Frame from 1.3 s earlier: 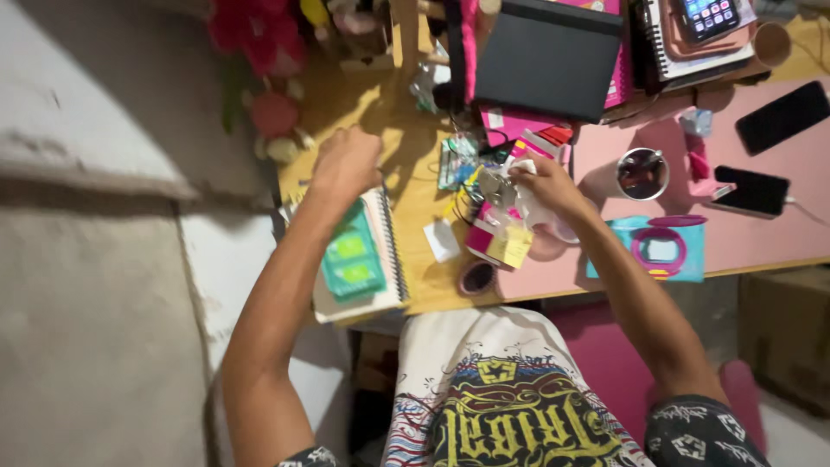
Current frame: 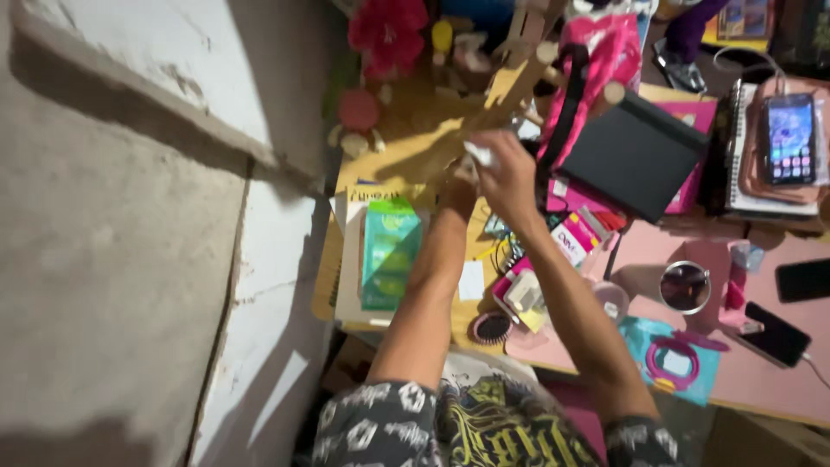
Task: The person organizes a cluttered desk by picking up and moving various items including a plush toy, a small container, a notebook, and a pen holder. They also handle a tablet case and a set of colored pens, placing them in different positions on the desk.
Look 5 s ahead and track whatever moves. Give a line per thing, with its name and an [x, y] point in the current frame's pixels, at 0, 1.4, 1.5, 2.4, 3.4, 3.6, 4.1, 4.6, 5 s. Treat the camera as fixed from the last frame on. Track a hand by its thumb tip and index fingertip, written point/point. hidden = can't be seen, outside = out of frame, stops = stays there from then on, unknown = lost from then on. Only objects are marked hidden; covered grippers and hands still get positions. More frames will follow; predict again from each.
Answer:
white wet wipe: [477, 154] [432, 150] [442, 133] [400, 138] [429, 144] [357, 172] [414, 129] [444, 143] [442, 159]
pink ornament with cream flowers: [359, 109] [375, 115] [376, 123] [329, 185] [309, 214] [290, 238] [311, 203] [387, 134] [397, 124]
left hand: [484, 163]/[479, 153] [386, 124]/[370, 86] [383, 121]/[380, 87] [344, 200]/[316, 159] [326, 233]/[292, 186] [311, 256]/[275, 205] [329, 221]/[296, 170] [395, 150]/[380, 112] [401, 136]/[397, 119]
right hand: [476, 158]/[475, 138] [439, 175]/[431, 164] [437, 160]/[432, 147] [402, 165]/[394, 156] [420, 164]/[422, 153] [368, 189]/[369, 182] [400, 144]/[389, 131] [442, 148]/[442, 135] [453, 161]/[450, 146]

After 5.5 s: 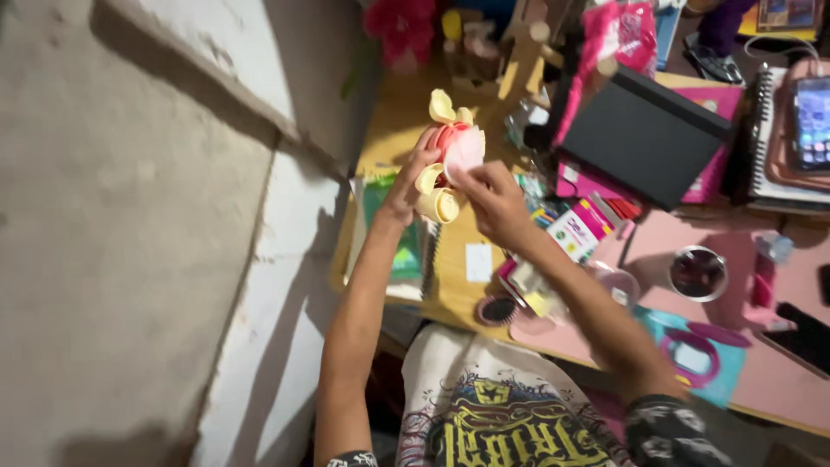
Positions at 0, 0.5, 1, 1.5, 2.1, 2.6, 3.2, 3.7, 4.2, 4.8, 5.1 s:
white wet wipe: [464, 152] [511, 216] [526, 202] [528, 188] [470, 172] [490, 153] [509, 146] [477, 206] [467, 173] [504, 165] [538, 138]
pink ornament with cream flowers: [450, 150] [477, 207] [501, 202] [485, 201] [490, 170] [477, 200] [488, 226] [483, 234] [482, 215] [455, 168] [463, 162]
left hand: [433, 151]/[449, 125] [463, 220]/[462, 182] [519, 234]/[499, 178] [484, 209]/[479, 196] [460, 181]/[462, 161] [448, 199]/[460, 187] [479, 220]/[482, 212] [477, 244]/[483, 218] [471, 217]/[477, 194] [444, 172]/[441, 150] [442, 171]/[452, 159]
right hand: [472, 193]/[454, 170] [525, 234]/[507, 215] [509, 206]/[516, 188] [527, 203]/[528, 189] [461, 242]/[472, 180] [495, 190]/[491, 167] [523, 187]/[519, 179] [500, 237]/[481, 221] [482, 229]/[481, 188] [491, 217]/[495, 182] [512, 190]/[525, 159]

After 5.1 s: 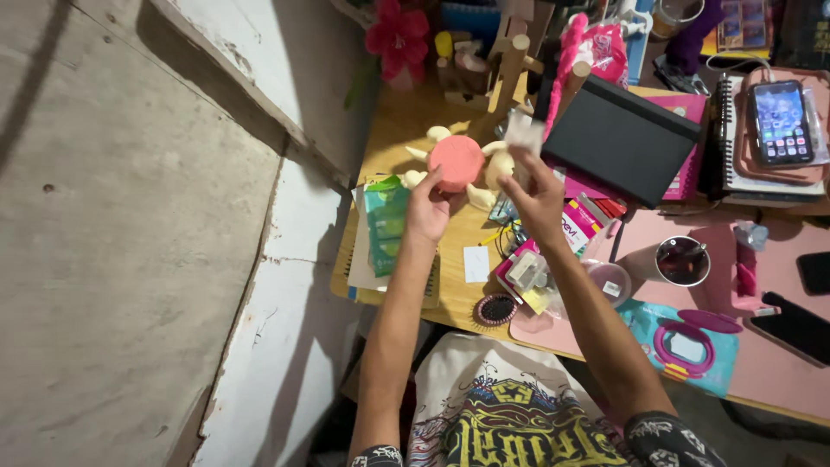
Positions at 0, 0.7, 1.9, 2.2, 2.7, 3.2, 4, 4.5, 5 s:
white wet wipe: [523, 132] [485, 164] [463, 148] [464, 154] [467, 153] [455, 131] [472, 166] [484, 208] [628, 238]
pink ornament with cream flowers: [455, 162] [433, 146] [395, 104] [397, 116] [395, 107] [390, 107] [391, 119] stops
small clear rectangular box: [525, 271] [525, 271] [525, 271] [525, 271] [525, 271] [525, 271] [525, 271] [525, 271] [546, 276]
left hand: [436, 170]/[445, 161] [427, 149]/[415, 138] [403, 104]/[403, 102] [402, 111]/[403, 102] [400, 103]/[404, 87] [388, 113]/[391, 104] [384, 139]/[387, 130] [496, 173]/[456, 182] [543, 288]/[540, 245]
right hand: [501, 182]/[512, 152] [469, 197]/[480, 170] [458, 151]/[459, 144] [461, 157]/[464, 150] [465, 156]/[469, 149] [452, 144]/[451, 137] [466, 172]/[467, 166] [486, 209]/[484, 203] [626, 245]/[622, 229]

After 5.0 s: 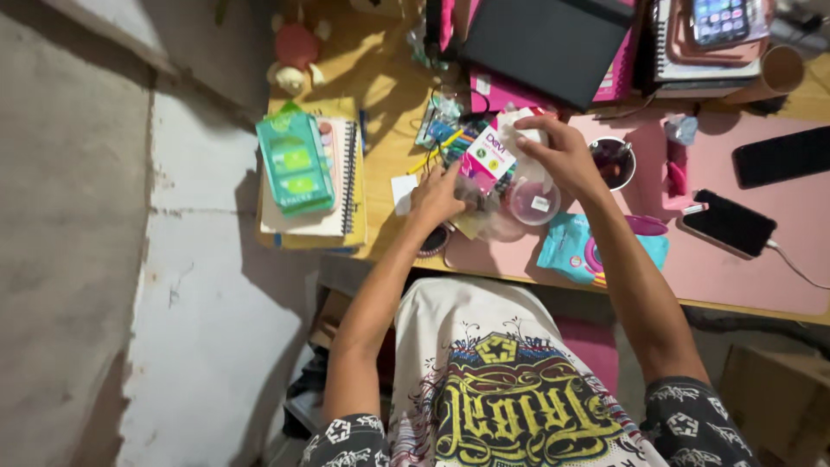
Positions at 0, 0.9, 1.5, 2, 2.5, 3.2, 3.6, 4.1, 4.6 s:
white wet wipe: [523, 136] [424, 109] [422, 88] [404, 82] [346, 90] [396, 23] [406, 54] [393, 96] [369, 35]
small clear rectangular box: [464, 192] [413, 129] [377, 125] [380, 122] [357, 120] [380, 76] [351, 95] [349, 86] [334, 76]
left hand: [463, 206]/[457, 161] [402, 110]/[414, 99] [350, 107]/[373, 86] [359, 104]/[382, 103] [345, 97]/[359, 85] [377, 90]/[367, 77] [350, 96]/[338, 74] [329, 78]/[346, 74] [315, 67]/[327, 64]
right hand: [520, 144]/[517, 128] [426, 153]/[419, 120] [409, 144]/[411, 104] [424, 107]/[403, 97] [357, 141]/[352, 107] [411, 68]/[402, 46] [425, 47]/[431, 4] [401, 100]/[394, 83] [388, 44]/[378, 16]

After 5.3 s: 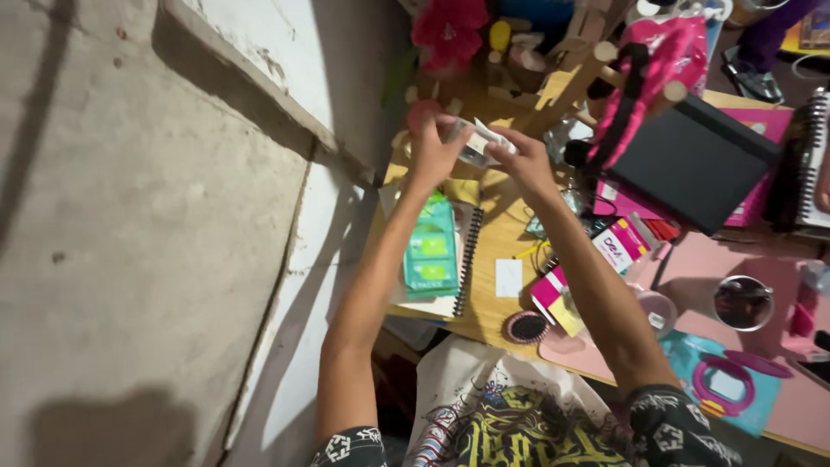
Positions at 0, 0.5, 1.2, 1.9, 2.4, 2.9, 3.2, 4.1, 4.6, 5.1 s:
white wet wipe: [493, 136] [476, 163] [514, 164] [602, 264] [607, 261] [613, 259] [581, 231] [534, 210] [580, 221] [709, 326]
small clear rectangular box: [469, 143] [455, 167] [450, 165] stops
clear plastic bag of small metal items: [595, 335] [595, 335] [595, 335] [595, 335] [610, 329] [586, 277] [563, 259] [496, 134] [504, 169] [487, 168]
left hand: [469, 131]/[448, 121] [439, 168]/[441, 162] [428, 150]/[417, 124] [594, 291]/[586, 279] [575, 298]/[579, 288] [543, 243]/[566, 242] [528, 226]/[540, 217] [501, 140]/[507, 135] [517, 200]/[512, 193] [635, 349]/[681, 312]
right hand: [491, 145]/[488, 130] [468, 166]/[470, 159] [475, 159]/[475, 151] [594, 280]/[596, 259] [599, 303]/[598, 295] [611, 245]/[607, 236] [587, 250]/[590, 232] [548, 218]/[541, 202] [589, 235]/[583, 219] [742, 320]/[729, 316]

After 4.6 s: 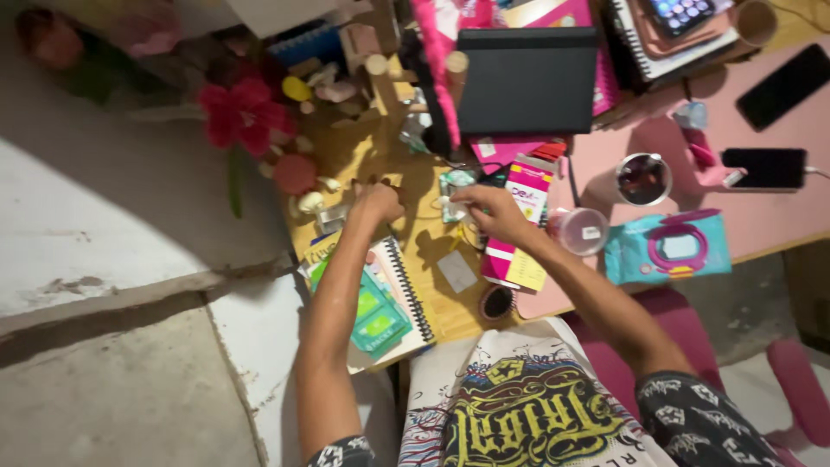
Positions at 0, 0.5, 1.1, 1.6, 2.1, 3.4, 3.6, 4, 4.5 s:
white wet wipe: [455, 201] [605, 223] [531, 179] [494, 198] [456, 218] [451, 185] [446, 231] [477, 219] [516, 215]
round clear pinkish container: [581, 231] [579, 238] [520, 222] [456, 229] [433, 222] [444, 217] [446, 241] [426, 205] [413, 208]
left hand: [403, 210]/[398, 204] [573, 271]/[586, 218] [528, 237]/[501, 199] [437, 243]/[425, 220] [415, 244]/[411, 204] [445, 232]/[413, 202] [481, 237]/[429, 203] [414, 208]/[402, 202] [446, 222]/[400, 214]
right hand: [471, 207]/[456, 198] [625, 202]/[614, 205] [561, 203]/[551, 182] [487, 212]/[455, 198] [464, 253]/[455, 241] [467, 219]/[458, 189] [464, 233]/[456, 237] [490, 212]/[480, 209] [530, 213]/[521, 208]

